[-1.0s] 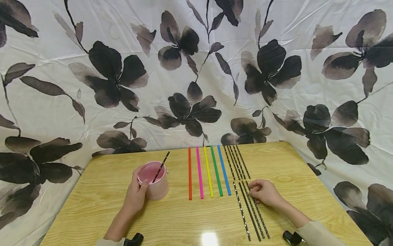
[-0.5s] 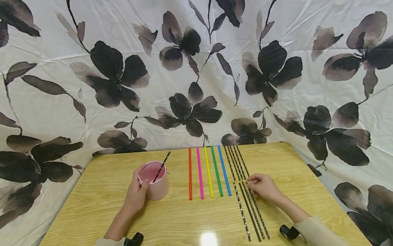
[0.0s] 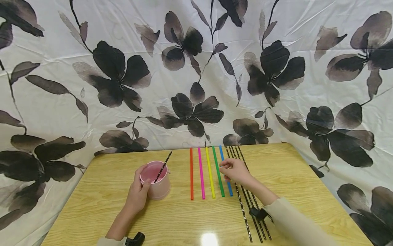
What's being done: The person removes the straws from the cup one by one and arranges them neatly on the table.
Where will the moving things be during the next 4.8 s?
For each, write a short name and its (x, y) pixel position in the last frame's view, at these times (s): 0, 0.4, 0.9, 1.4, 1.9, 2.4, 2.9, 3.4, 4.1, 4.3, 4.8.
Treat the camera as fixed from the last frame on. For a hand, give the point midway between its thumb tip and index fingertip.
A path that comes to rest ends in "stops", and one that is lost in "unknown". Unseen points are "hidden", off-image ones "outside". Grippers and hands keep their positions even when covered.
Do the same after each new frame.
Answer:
black straw with metallic pattern: (161, 169) (161, 169) (161, 169) (161, 170) (159, 170) (157, 168) (170, 156) (200, 167) (236, 181) (246, 190) (259, 198)
right hand: (213, 167) (187, 161) (165, 157) (164, 155) (158, 157) (157, 153) (169, 133) (191, 139) (226, 164) (234, 170) (246, 178)

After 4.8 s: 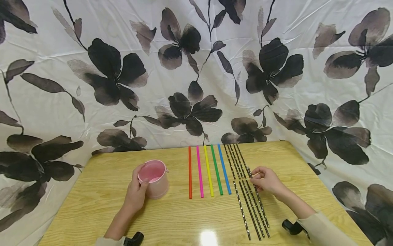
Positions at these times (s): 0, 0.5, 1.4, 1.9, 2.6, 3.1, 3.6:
black straw with metallic pattern: (259, 197) (261, 203) (263, 207) (262, 206) (262, 207) (262, 207) (259, 207)
left hand: (142, 170) (142, 170) (142, 170) (142, 171) (142, 170) (139, 169) (130, 168)
right hand: (245, 176) (247, 182) (248, 187) (247, 188) (248, 188) (248, 188) (248, 177)

